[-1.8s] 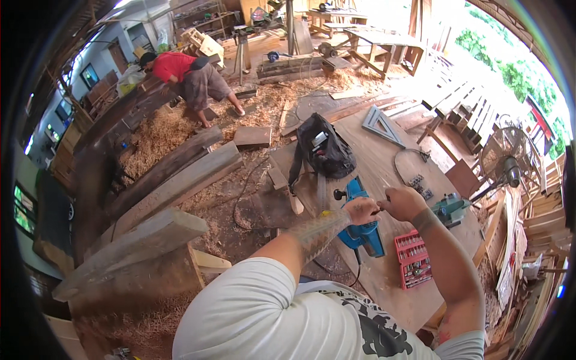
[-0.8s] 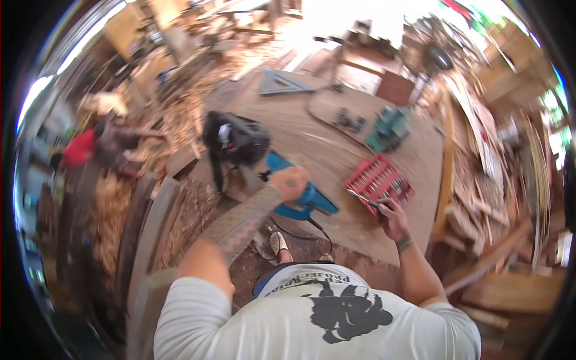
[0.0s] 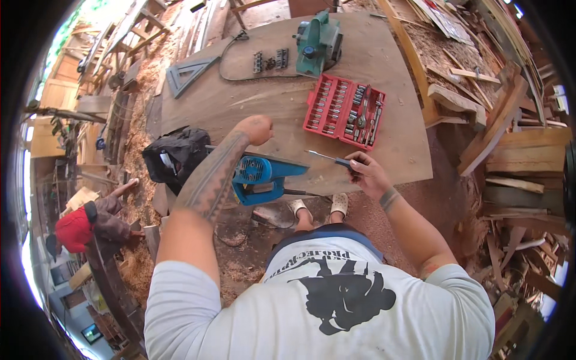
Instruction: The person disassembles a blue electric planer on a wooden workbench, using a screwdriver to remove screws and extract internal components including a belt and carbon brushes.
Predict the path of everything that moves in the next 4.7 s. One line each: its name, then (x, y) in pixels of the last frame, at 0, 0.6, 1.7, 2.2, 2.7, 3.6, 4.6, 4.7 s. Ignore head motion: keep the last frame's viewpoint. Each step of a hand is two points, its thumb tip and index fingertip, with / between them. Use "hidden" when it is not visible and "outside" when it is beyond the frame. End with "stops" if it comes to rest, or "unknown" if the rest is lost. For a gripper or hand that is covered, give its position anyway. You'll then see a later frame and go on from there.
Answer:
blue electric planer: (256, 177) (256, 177) (243, 170) (245, 165) (244, 167) (245, 163) stops
black-handled screwdriver: (335, 160) (303, 174) (242, 181) (253, 179) (258, 176) (262, 167) (240, 176) (237, 177)
left hand: (272, 130)/(266, 129) (266, 137)/(264, 134) (257, 185)/(248, 181) (265, 184)/(256, 182) (264, 184)/(255, 183) (271, 174)/(264, 168) (268, 177)/(262, 168) (267, 176)/(262, 168)
right hand: (350, 161)/(348, 159) (309, 176)/(313, 171) (251, 185)/(250, 180) (256, 185)/(267, 181) (268, 184)/(270, 171) (265, 165)/(273, 172) (244, 179)/(239, 169) (239, 182)/(236, 171)

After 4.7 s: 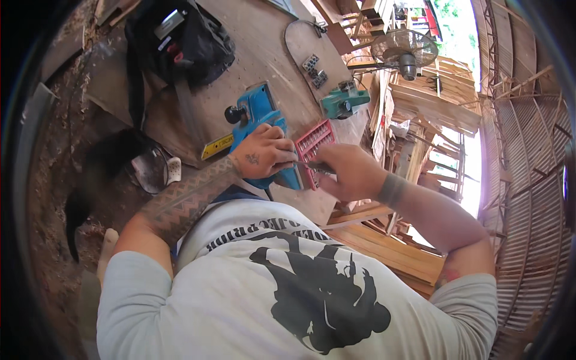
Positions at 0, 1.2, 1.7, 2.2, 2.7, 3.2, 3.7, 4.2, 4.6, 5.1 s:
blue electric planer: (262, 130) (283, 157) (285, 159) (281, 157) (282, 157) (280, 156) (282, 158) (279, 153) (274, 150) (277, 157)
black-handled screwdriver: (313, 166) hidden hidden hidden hidden hidden hidden (309, 145) (315, 158) (352, 149)
left hand: (289, 168)/(294, 160) (273, 159)/(278, 153) (276, 158)/(282, 152) (275, 159)/(278, 152) (275, 160)/(278, 150) (277, 160)/(274, 147) (286, 161)/(288, 147) (281, 160)/(283, 148) (270, 158)/(273, 149) (287, 127)/(286, 122)
right hand: (321, 175)/(315, 160) (306, 168)/(298, 160) (300, 170)/(296, 160) (308, 171)/(305, 154) (305, 162)/(300, 153) (303, 161)/(295, 150) (309, 160)/(311, 147) (315, 159)/(311, 147) (325, 171)/(320, 170) (351, 162)/(357, 162)

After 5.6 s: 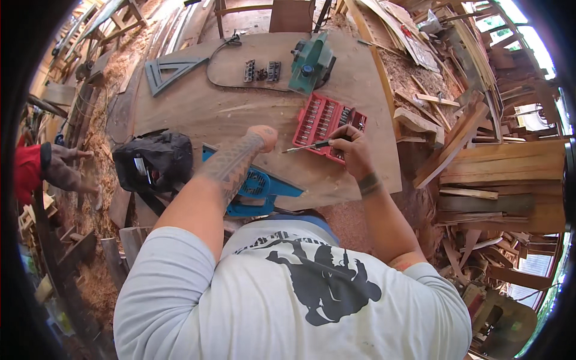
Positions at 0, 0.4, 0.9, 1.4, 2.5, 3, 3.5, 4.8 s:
blue electric planer: (250, 187) (250, 187) (243, 183) (243, 179) (245, 179) (236, 195) (235, 196) (243, 190)
black-handled screwdriver: (315, 145) (309, 144) (231, 162) (218, 173) (206, 184) (194, 187) (197, 177) (198, 168)
left hand: (264, 149)/(268, 146) (267, 145)/(265, 139) (213, 180)/(213, 172) (227, 184)/(224, 172) (234, 185)/(224, 169) (220, 178)/(218, 164) (222, 180)/(219, 164) (225, 173)/(221, 152)
right hand: (332, 141)/(333, 137) (320, 139)/(320, 134) (232, 168)/(228, 157) (219, 176)/(219, 167) (211, 187)/(208, 177) (200, 199)/(199, 190) (215, 177)/(206, 176) (204, 169)/(206, 155)

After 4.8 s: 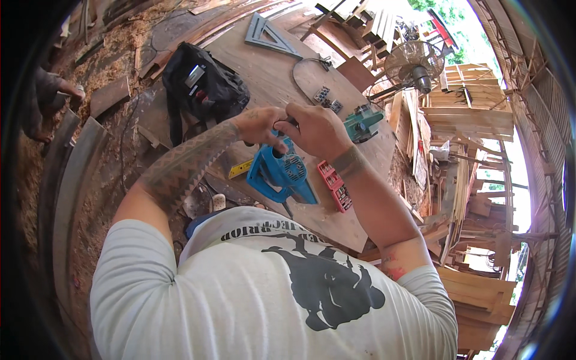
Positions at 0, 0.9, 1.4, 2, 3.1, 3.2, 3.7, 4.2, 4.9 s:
black-handled screwdriver: (286, 123) (336, 162) (309, 190) (303, 212) stops
blue vented motor cover: (292, 167) (292, 167) (292, 167) (307, 158) (309, 183) stops
left hand: (278, 145)/(286, 129) (262, 148)/(259, 143) (251, 147)/(248, 145) (280, 126)/(277, 124) (238, 149)/(229, 151) (242, 160)/(234, 161) (243, 232)/(244, 229) (249, 249)/(247, 246) (287, 224)/(285, 221)
right hand: (286, 128)/(295, 121) (347, 168)/(349, 165) (317, 183)/(326, 181) (297, 174)/(315, 158) (317, 196)/(322, 195) (320, 192)/(324, 193) (325, 201)/(333, 193) (312, 206)/(319, 193) (309, 206)/(316, 193)

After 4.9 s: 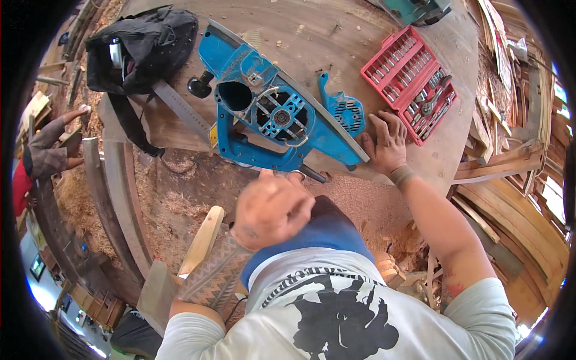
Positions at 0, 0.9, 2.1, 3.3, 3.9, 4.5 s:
left hand: (311, 204)/(305, 202) (293, 136)/(296, 131) (284, 138)/(286, 132) (283, 129)/(276, 129) (289, 122)/(283, 125) (288, 127)/(283, 129)
right hand: (365, 137)/(372, 115) (362, 133)/(367, 112) (361, 133)/(366, 113) (359, 129)/(364, 114) (298, 132)/(315, 97) (299, 129)/(308, 98)

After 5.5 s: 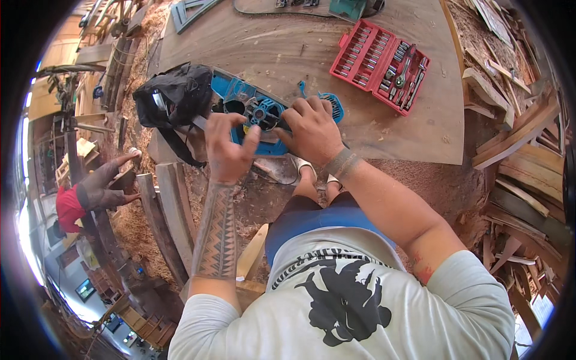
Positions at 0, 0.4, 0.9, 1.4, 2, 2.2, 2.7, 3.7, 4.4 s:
blue electric planer: (256, 112) (256, 112) (256, 112) (256, 112) (256, 112) (256, 112) (256, 112) (261, 111) (270, 104)
left hand: (255, 130)/(246, 125) (229, 118)/(228, 118) (229, 116)/(232, 117) (229, 115)/(232, 116) (228, 115)/(231, 115) (229, 114)/(232, 115) (230, 115)/(232, 116) (233, 120)/(234, 118) (264, 121)/(262, 120)
right hand: (282, 133)/(288, 118) (283, 123)/(287, 117) (286, 121)/(289, 112) (288, 119)/(289, 113) (287, 113)/(286, 109) (287, 117)/(288, 111) (284, 120)/(292, 111) (285, 127)/(281, 122) (276, 123)/(273, 120)

